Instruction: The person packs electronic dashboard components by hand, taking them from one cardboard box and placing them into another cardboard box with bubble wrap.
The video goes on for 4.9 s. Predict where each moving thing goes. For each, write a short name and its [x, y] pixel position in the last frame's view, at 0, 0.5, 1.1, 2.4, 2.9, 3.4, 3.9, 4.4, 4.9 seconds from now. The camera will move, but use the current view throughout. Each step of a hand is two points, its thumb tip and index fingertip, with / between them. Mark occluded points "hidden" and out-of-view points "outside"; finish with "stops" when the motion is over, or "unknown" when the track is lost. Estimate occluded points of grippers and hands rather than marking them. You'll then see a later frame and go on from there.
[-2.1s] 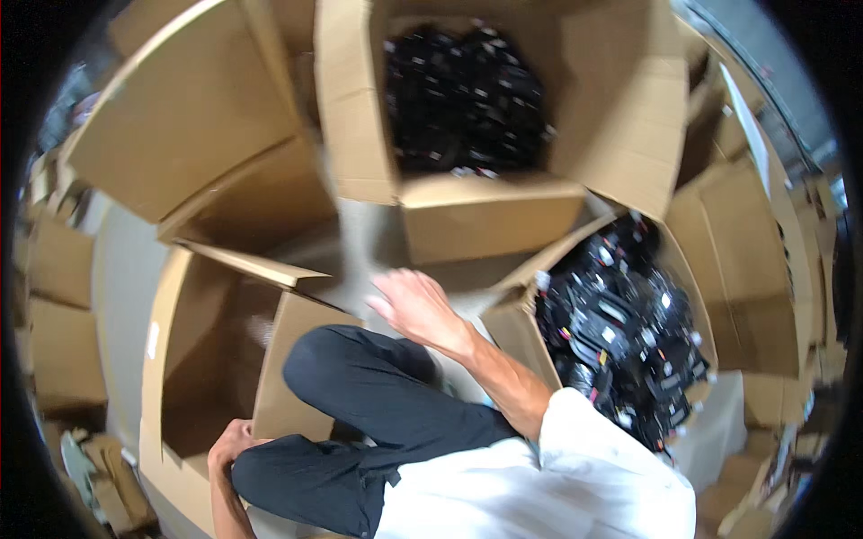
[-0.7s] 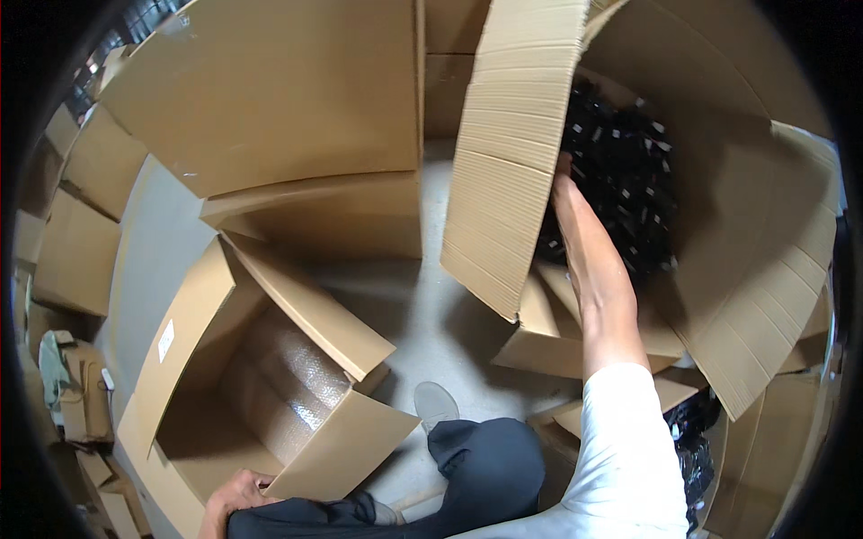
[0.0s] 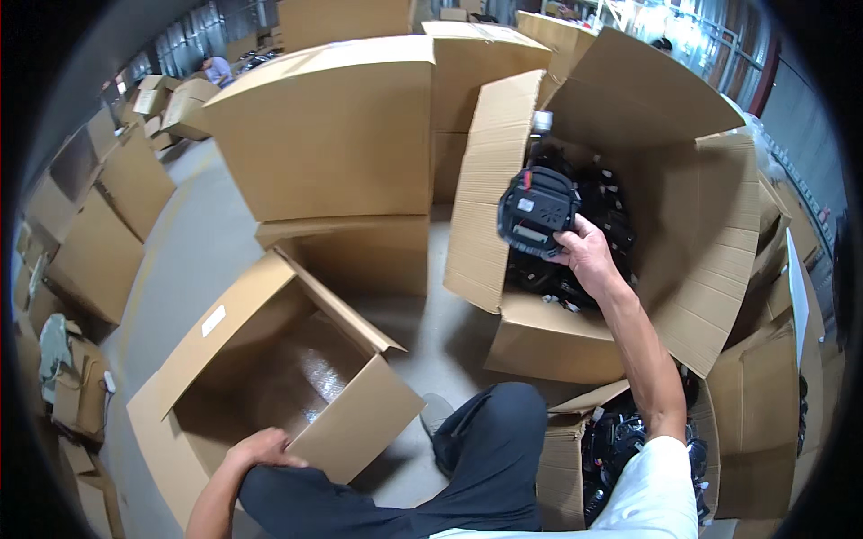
cardboard box lined with bubble wrap: [270, 384] [251, 406] stops
black dashboard component with cable: [538, 213] [332, 372] [305, 365] [308, 374] [317, 373] [308, 368] stops
small white sticker: [526, 205] [337, 396] [315, 384] [314, 391] [304, 375] [292, 366] stops
left hand: [305, 464]/[295, 449] [324, 376]/[309, 332] [302, 384]/[268, 355] [300, 386]/[281, 352] [289, 379]/[273, 365] [297, 379]/[279, 366] [295, 379]/[282, 366] [296, 379]/[290, 370] [291, 378]/[284, 367]
right hand: [556, 234]/[548, 218] [328, 337]/[322, 323] [306, 371]/[315, 351] [325, 394]/[322, 360] [321, 376]/[322, 355] [308, 370]/[307, 347] [307, 374]/[307, 350] [309, 380]/[308, 350] [303, 378]/[301, 345]

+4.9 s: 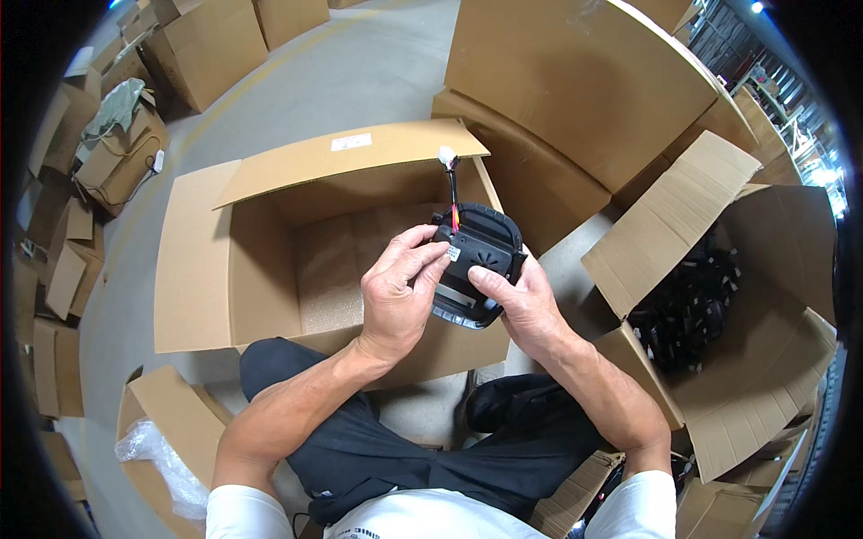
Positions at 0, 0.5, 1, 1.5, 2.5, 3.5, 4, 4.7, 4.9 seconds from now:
left hand: [443, 259]/[443, 242] [447, 262]/[448, 246] [446, 261]/[449, 249] [448, 260]/[448, 249] [448, 262]/[445, 243] [440, 265]/[444, 256] [441, 266]/[447, 258] [437, 272]/[442, 267] [440, 265]/[441, 257]
right hand: [476, 270]/[476, 231] [476, 272]/[482, 233] [478, 272]/[483, 231] [478, 269]/[484, 228] [479, 268]/[485, 228] [480, 280]/[493, 243] stops

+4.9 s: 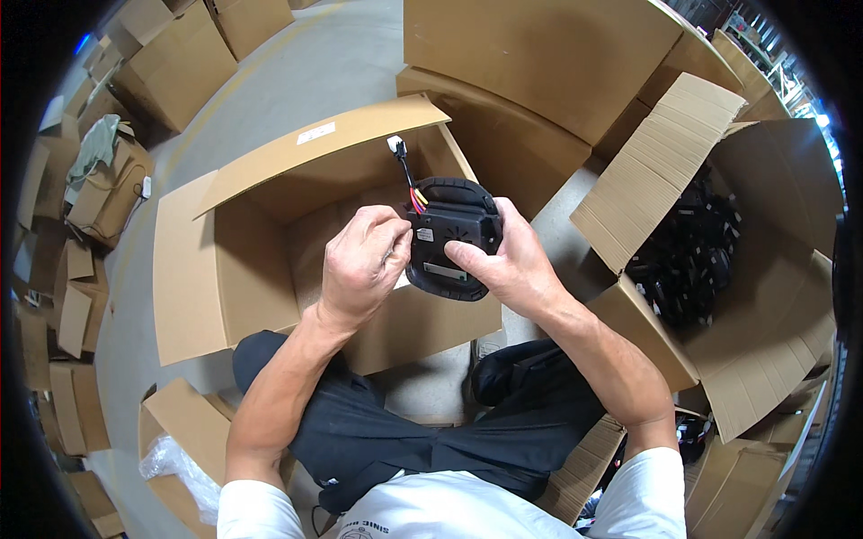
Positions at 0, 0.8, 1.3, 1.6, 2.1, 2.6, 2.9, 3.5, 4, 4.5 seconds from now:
black dashboard component with cable: [452, 240] [450, 244] [457, 235] [455, 237] [452, 241] [454, 233] [452, 237] [453, 228] [435, 201] [377, 214]
left hand: [406, 236]/[403, 227] [402, 242]/[407, 234] [412, 236]/[410, 220] [411, 237]/[410, 230] [410, 239]/[409, 232] [413, 238]/[410, 226] [410, 242]/[407, 235] [416, 234]/[413, 224] [406, 239]/[399, 239] [299, 146]/[297, 150]
right hand: [449, 247]/[465, 208] [447, 253]/[467, 215] [457, 243]/[471, 204] [453, 248]/[467, 207] [450, 251]/[458, 208] [450, 242]/[466, 204] [449, 245]/[458, 204] [449, 237]/[462, 199] [431, 199]/[439, 177] [395, 222]/[384, 198]

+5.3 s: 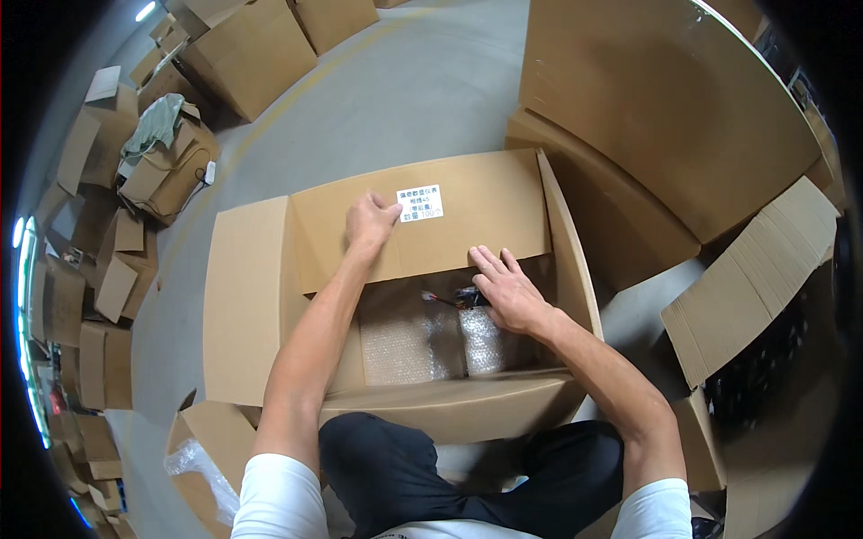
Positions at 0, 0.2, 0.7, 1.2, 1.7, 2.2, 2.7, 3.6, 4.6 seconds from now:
cardboard box lined with bubble wrap: [425, 310] [426, 312] [421, 308] [431, 300] [419, 302] [419, 302] [450, 294] [457, 308] [481, 304]
black dashboard component with cable: [471, 296] [472, 297] [467, 309] [455, 348] [449, 312] [387, 324] [464, 390] [420, 267] [421, 271]
left hand: [394, 205]/[383, 207] [385, 204]/[364, 208] [422, 283]/[404, 233] [356, 72]/[339, 80] [449, 252]/[434, 226] [385, 275]/[383, 248] [314, 335]/[319, 324] [350, 309]/[351, 313] [332, 306]/[317, 278]
right hand: [493, 297]/[487, 286] [492, 294]/[486, 285] [484, 298]/[479, 289] [466, 348]/[460, 344] [479, 321]/[460, 304] [419, 310]/[422, 279] [480, 374]/[481, 345] [430, 268]/[442, 274] [712, 388]/[725, 381]

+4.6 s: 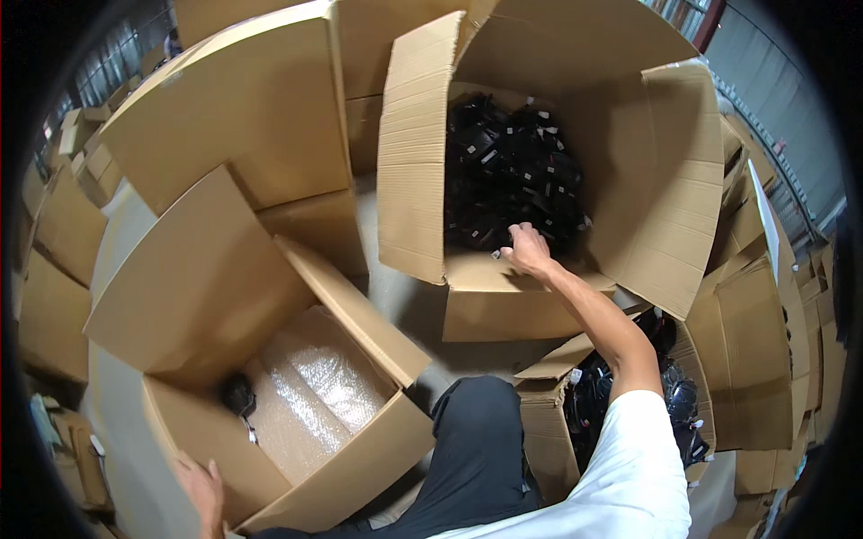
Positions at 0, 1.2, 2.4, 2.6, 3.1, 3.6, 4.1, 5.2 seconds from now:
black dashboard component with cable: hidden [528, 228] [304, 468] [161, 345] [288, 368] [256, 369] [263, 370] [263, 370]
black dashboard component with cable: hidden hidden [233, 434] [199, 424] [164, 439] [170, 431] [281, 344] [289, 346]
left hand: [204, 463]/[181, 452] [351, 467]/[333, 449] [221, 438]/[250, 425] [167, 413]/[194, 405] [141, 444]/[156, 433] [146, 436]/[161, 427] [163, 439]/[194, 437] [359, 479]/[349, 455]
right hand: [504, 250]/[512, 233] [533, 241]/[530, 203] [314, 484]/[250, 486] [153, 412]/[139, 358] [261, 350]/[273, 354] [245, 381]/[238, 345] [277, 333]/[283, 334] [496, 215]/[500, 207]

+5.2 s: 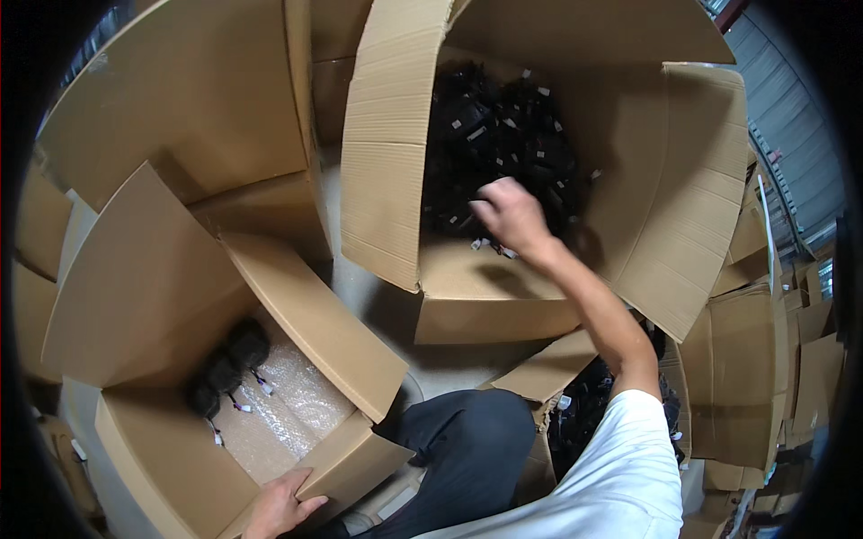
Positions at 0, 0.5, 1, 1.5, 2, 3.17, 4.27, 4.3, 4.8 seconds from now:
black dashboard component with cable: [564, 191] [564, 191] [560, 186] [584, 189] hidden [82, 418] [226, 360] [213, 371] hidden
black dashboard component with cable: hidden [518, 220] [523, 220] [542, 206] [341, 421] [178, 478] [178, 472] [175, 469] [197, 413]
left hand: [330, 504]/[316, 477] [327, 507]/[309, 477] [328, 508]/[309, 477] [325, 497]/[308, 466] [299, 422]/[315, 381] [149, 490]/[143, 463] [137, 467]/[142, 455] [133, 467]/[141, 458] [100, 490]/[117, 486]
right hand: [478, 206]/[483, 196] [541, 224]/[542, 211] [552, 222]/[552, 215] [560, 232]/[567, 220] [405, 442]/[387, 442] [110, 390]/[90, 345] [270, 337]/[248, 311] [256, 350]/[233, 321] [180, 428]/[183, 406]

